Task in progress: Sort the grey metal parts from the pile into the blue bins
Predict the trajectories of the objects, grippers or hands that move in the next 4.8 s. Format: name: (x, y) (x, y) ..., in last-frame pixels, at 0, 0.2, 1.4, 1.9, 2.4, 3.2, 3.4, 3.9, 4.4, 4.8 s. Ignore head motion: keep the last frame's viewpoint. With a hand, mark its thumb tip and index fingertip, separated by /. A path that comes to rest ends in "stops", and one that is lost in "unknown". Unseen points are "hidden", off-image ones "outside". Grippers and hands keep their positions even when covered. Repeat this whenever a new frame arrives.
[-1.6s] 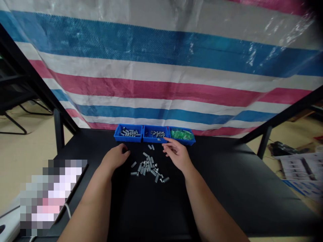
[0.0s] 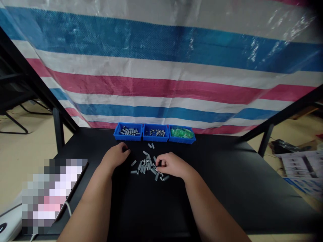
right hand: (158, 170)/(158, 169) (159, 167)/(159, 169) (156, 161)/(153, 158) (163, 158)/(161, 164) (152, 153)/(150, 153) (156, 162)/(151, 158) (158, 155)/(154, 152) (162, 162)/(156, 159) (165, 160)/(164, 154) (164, 157)/(161, 158)

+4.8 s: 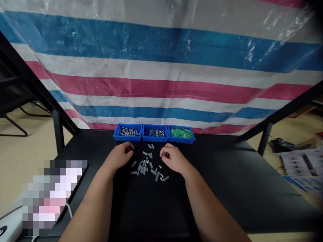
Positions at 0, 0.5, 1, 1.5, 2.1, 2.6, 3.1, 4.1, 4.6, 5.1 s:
grey metal cylinder: (134, 163) (134, 163) (133, 164) (129, 162) (126, 136) hidden hidden hidden hidden hidden
left hand: (132, 151)/(133, 150) (130, 153)/(132, 150) (134, 160)/(134, 156) (129, 166)/(132, 164) (129, 139)/(126, 136) (132, 147)/(131, 145) (128, 148)/(126, 146) (151, 155)/(146, 150) (142, 153)/(143, 151) (143, 156)/(144, 155)
right hand: (164, 157)/(161, 158) (151, 163)/(152, 164) (151, 152)/(150, 152) (162, 160)/(161, 160) (165, 167)/(164, 166) (157, 163)/(156, 161) (153, 158)/(151, 155) (151, 162)/(151, 160) (165, 144)/(165, 140) (156, 158)/(151, 154)

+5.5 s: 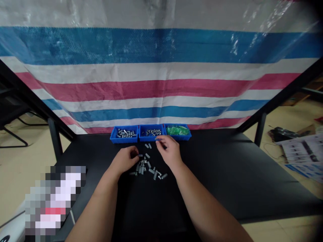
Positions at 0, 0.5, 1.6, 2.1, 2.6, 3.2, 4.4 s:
grey metal cylinder: (140, 155) (132, 147) (123, 134) hidden hidden hidden hidden
grey metal cylinder: (147, 155) (147, 155) (150, 156) (137, 136) hidden hidden hidden
grey metal cylinder: (150, 146) (150, 146) (150, 146) (151, 147) (151, 149) (141, 144) hidden
left hand: (138, 157)/(139, 156) (130, 147)/(131, 146) (123, 139)/(124, 133) (121, 142)/(121, 139) (122, 143)/(123, 141) stops
right hand: (158, 144)/(156, 142) (155, 153)/(154, 152) (153, 158)/(150, 157) (148, 151)/(146, 142) (150, 152)/(146, 148) (148, 153)/(145, 147) (144, 149)/(140, 144)

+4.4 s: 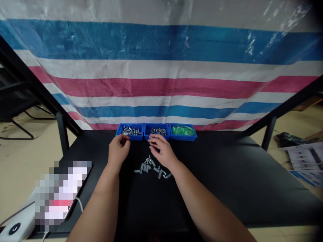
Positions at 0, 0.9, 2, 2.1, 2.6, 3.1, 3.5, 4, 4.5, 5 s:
small silver screw: hidden hidden (164, 176) (164, 176) (165, 187) (174, 185) (174, 185) (174, 185) (174, 185) (165, 180)
small silver screw: hidden hidden hidden hidden (164, 171) (164, 171) (164, 171) (164, 160) (163, 155) hidden
left hand: (128, 141)/(129, 139) (136, 146)/(138, 144) (137, 148)/(139, 146) stops
right hand: (150, 147)/(146, 142) (162, 160)/(159, 158) (169, 169)/(166, 169) (169, 168)/(166, 168) (167, 171)/(166, 169) (165, 160)/(163, 161) (164, 149)/(163, 145) (165, 164)/(163, 165) (163, 157)/(164, 155) (166, 187)/(163, 178)

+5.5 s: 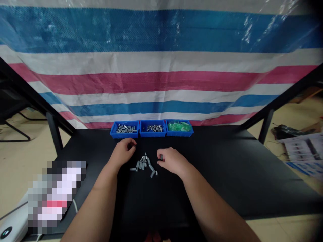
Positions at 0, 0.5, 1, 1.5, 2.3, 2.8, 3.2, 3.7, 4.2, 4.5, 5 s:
grey metal cylinder: (161, 159) (162, 151) (160, 150) hidden hidden hidden hidden hidden hidden hidden hidden
small silver screw: hidden hidden hidden hidden hidden hidden (142, 152) (142, 152) (142, 153) (149, 150) (146, 141)
small silver screw: hidden hidden hidden hidden hidden hidden (150, 155) (154, 135) hidden hidden hidden
left hand: (134, 147)/(136, 144) (134, 147)/(136, 145) (134, 147)/(136, 145) (122, 139)/(122, 138) (128, 142)/(129, 141) (129, 142)/(129, 140) (130, 143)/(131, 141) stops
right hand: (160, 162)/(160, 161) (159, 153)/(160, 151) (158, 152)/(156, 153) (146, 145)/(145, 139) (158, 159)/(157, 159) (151, 164)/(152, 159) (152, 155)/(149, 156) (153, 140)/(154, 136) (146, 153)/(140, 154) (149, 150)/(147, 150) (154, 140)/(154, 132)

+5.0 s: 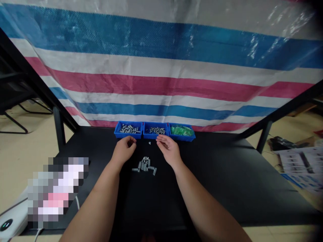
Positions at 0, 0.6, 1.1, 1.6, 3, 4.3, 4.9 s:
right hand: (158, 142)/(158, 135) (152, 144)/(148, 141) (148, 155)/(145, 153) (155, 140)/(156, 135) (146, 156)/(144, 157) (148, 153)/(146, 154) (152, 150)/(150, 149)

